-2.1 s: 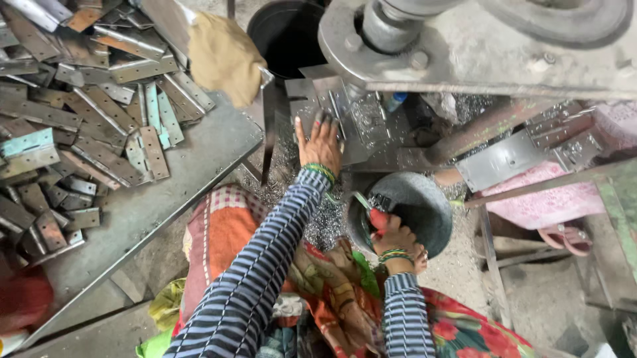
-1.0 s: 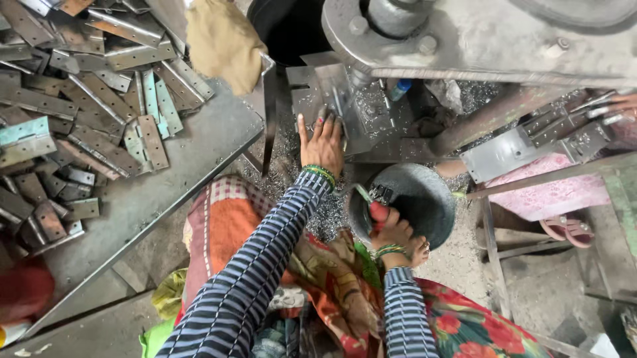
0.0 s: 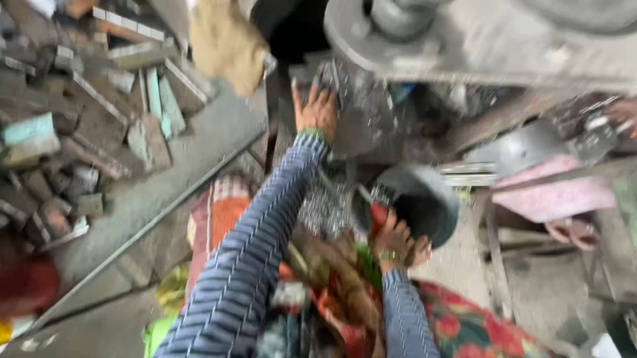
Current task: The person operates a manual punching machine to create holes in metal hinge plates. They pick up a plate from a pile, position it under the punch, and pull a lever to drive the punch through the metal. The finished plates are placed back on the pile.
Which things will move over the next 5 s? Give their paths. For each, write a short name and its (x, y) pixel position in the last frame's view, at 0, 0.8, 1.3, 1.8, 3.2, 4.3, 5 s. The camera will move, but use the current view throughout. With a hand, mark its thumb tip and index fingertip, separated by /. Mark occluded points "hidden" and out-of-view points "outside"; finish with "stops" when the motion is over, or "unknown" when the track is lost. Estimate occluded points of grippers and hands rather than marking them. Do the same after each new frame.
red-handled press lever: (379, 214) (390, 200) (390, 203) (382, 204) (384, 206) (380, 209) (388, 199)
rusty brown steel hinge: (150, 142) (150, 142) (149, 124) (189, 131) (360, 198) (338, 133) (338, 118)
left hand: (334, 105)/(335, 84) (276, 149)/(273, 131) (159, 123)/(154, 127) (201, 148)/(190, 137) (346, 221)/(364, 196) (356, 149)/(343, 122) (354, 144)/(341, 120)
right hand: (367, 230)/(392, 204) (383, 217)/(405, 198) (385, 221)/(404, 201) (378, 220)/(398, 202) (377, 223)/(398, 206) (372, 224)/(396, 204) (383, 217)/(406, 197)

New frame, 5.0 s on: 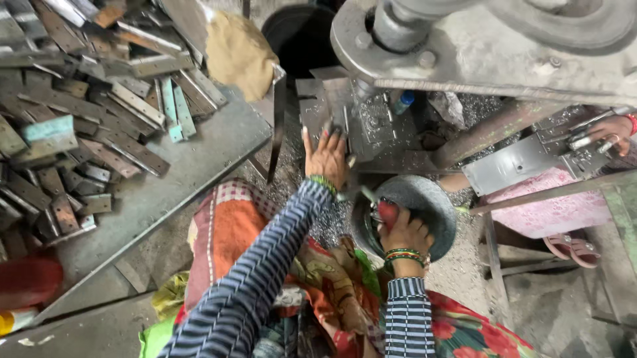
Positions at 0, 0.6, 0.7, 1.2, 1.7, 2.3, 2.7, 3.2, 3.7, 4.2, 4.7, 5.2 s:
red-handled press lever: (387, 212) (387, 210) (384, 213) (386, 212) (383, 218) (379, 213) (380, 215) (378, 223) (378, 223) (384, 215) stops
rusty brown steel hinge: (339, 131) (340, 118) (341, 113) (338, 102) (336, 101) (354, 137) (353, 136) (342, 138) (346, 135) (340, 123) (341, 113) (339, 109)
left hand: (354, 157)/(342, 134) (349, 142)/(341, 118) (341, 137)/(340, 111) (334, 126)/(339, 103) (347, 128)/(337, 100) (351, 150)/(340, 145) (366, 173)/(353, 139) (355, 168)/(340, 137) (359, 163)/(343, 135) (355, 151)/(340, 125) (351, 141)/(339, 116) (335, 141)/(340, 115)
right hand: (382, 230)/(404, 210) (383, 230)/(405, 210) (377, 236)/(401, 213) (383, 231)/(403, 211) (378, 234)/(398, 215) (374, 228)/(397, 211) (375, 230)/(397, 213) (374, 235)/(394, 216) (371, 239)/(393, 220) (378, 237)/(401, 214) (383, 231)/(404, 213) (377, 233)/(400, 217)

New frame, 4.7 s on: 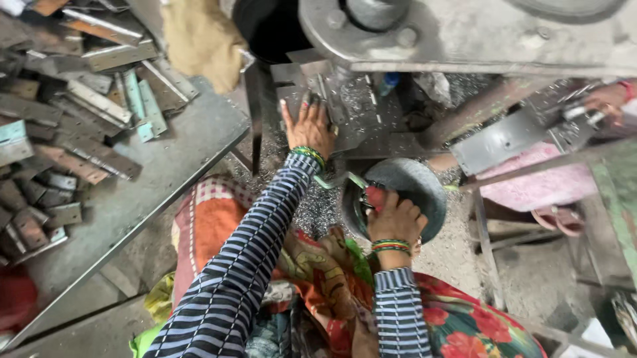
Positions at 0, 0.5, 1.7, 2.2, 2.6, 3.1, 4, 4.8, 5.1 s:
rusty brown steel hinge: (322, 97) (321, 94) (317, 82) hidden hidden hidden hidden hidden hidden
pale teal steel hinge: (151, 107) (151, 107) (151, 107) (151, 107) (136, 98) (246, 135) (328, 120) (326, 121) (325, 110)
left hand: (335, 127)/(321, 101) (319, 127)/(322, 99) (320, 124)/(327, 105) (232, 130)/(235, 117) (163, 117)/(145, 111) (242, 161)/(240, 151) (347, 145)/(329, 120) (338, 152)/(326, 129) (332, 137)/(324, 113)
right hand: (373, 216)/(393, 197) (367, 219)/(390, 200) (371, 219)/(390, 198) (376, 216)/(395, 194) (377, 218)/(396, 196) (369, 218)/(388, 198) (372, 214)/(390, 194) (360, 222)/(381, 199) (374, 211)/(396, 191)

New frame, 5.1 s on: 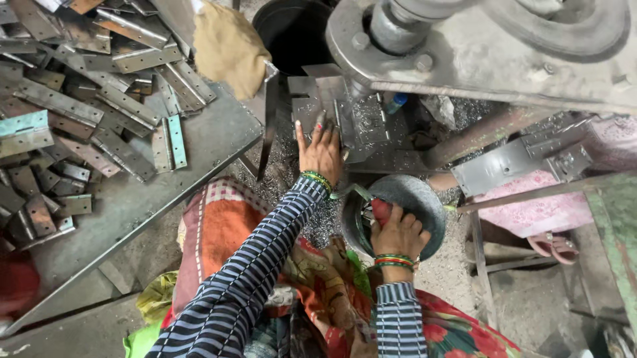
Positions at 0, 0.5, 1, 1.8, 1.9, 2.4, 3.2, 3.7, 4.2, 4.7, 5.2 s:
red-handled press lever: (381, 210) (380, 210) (376, 215) (374, 211) (372, 214) (368, 216) (376, 216) (372, 218) (379, 210) (379, 211) (372, 218)
pale teal steel hinge: (335, 123) (334, 112) (335, 105) (342, 142) (347, 165) (332, 101) (343, 147) (337, 135) (336, 133) (335, 127) (333, 122)
left hand: (340, 149)/(334, 126) (336, 138)/(333, 115) (331, 125)/(333, 102) (347, 173)/(335, 135) (334, 184)/(339, 155) (354, 128)/(336, 110) (355, 179)/(340, 152) (345, 154)/(333, 127) (348, 158)/(333, 132) (342, 154)/(333, 130) (330, 154)/(333, 129)
right hand: (375, 226)/(398, 207) (373, 227)/(396, 212) (369, 232)/(394, 215) (372, 228)/(394, 212) (365, 228)/(387, 216) (364, 230)/(383, 213) (367, 232)/(391, 212) (366, 236)/(390, 219) (375, 228)/(397, 210) (373, 230)/(396, 212) (364, 236)/(386, 221)

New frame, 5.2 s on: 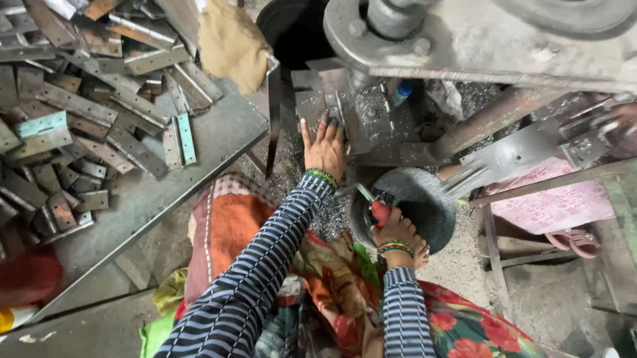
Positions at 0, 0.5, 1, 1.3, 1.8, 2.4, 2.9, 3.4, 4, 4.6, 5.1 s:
pale teal steel hinge: (337, 115) (336, 114) (336, 99) (337, 105) (337, 103) (330, 90) (330, 76) stops
turquoise and brown hinge: (179, 140) (179, 140) (179, 140) (179, 140) (179, 140) (179, 140) (179, 140) (182, 131) (281, 107) (338, 138) (340, 126)
left hand: (335, 148)/(338, 123) (340, 145)/(340, 124) (335, 130)/(338, 114) (333, 123)/(337, 112) (330, 122)/(334, 110) (328, 132)/(336, 116) (324, 156)/(323, 135) (196, 135)/(177, 131) (296, 149)/(305, 140) (357, 164)/(338, 134) (354, 156)/(340, 127)
right hand: (373, 229)/(395, 214) (368, 228)/(392, 206) (368, 230)/(388, 206) (382, 218)/(401, 203) (377, 226)/(400, 206) (366, 228)/(389, 203) (375, 221)/(396, 203) (379, 223)/(398, 208) (371, 224)/(390, 206) (371, 224)/(395, 208) (372, 229)/(392, 210)

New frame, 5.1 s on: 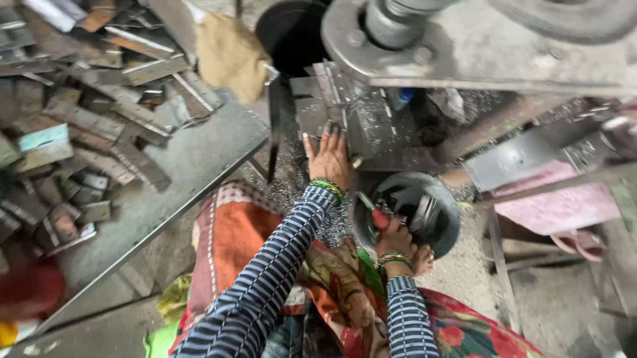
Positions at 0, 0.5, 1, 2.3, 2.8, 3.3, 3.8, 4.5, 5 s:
red-handled press lever: (380, 220) (380, 219) (389, 208) (379, 220) (387, 217) (389, 213) (382, 212) (384, 212) (379, 220)
turquoise and brown hinge: (341, 131) (340, 123) (340, 121) (338, 106) (335, 98) (337, 104) (358, 154) (341, 138) (341, 135)
left hand: (356, 161)/(341, 132) (340, 145)/(337, 123) (343, 150)/(340, 123) (342, 135)/(338, 110) (338, 121)/(336, 94) (345, 133)/(336, 102) (357, 159)/(359, 143) (357, 164)/(338, 132) (355, 162)/(341, 137)
right hand: (375, 234)/(395, 214) (373, 237)/(397, 209) (387, 226)/(407, 209) (374, 231)/(392, 211) (383, 233)/(403, 213) (386, 229)/(403, 209) (380, 227)/(398, 211) (376, 229)/(400, 210) (368, 235)/(393, 211)

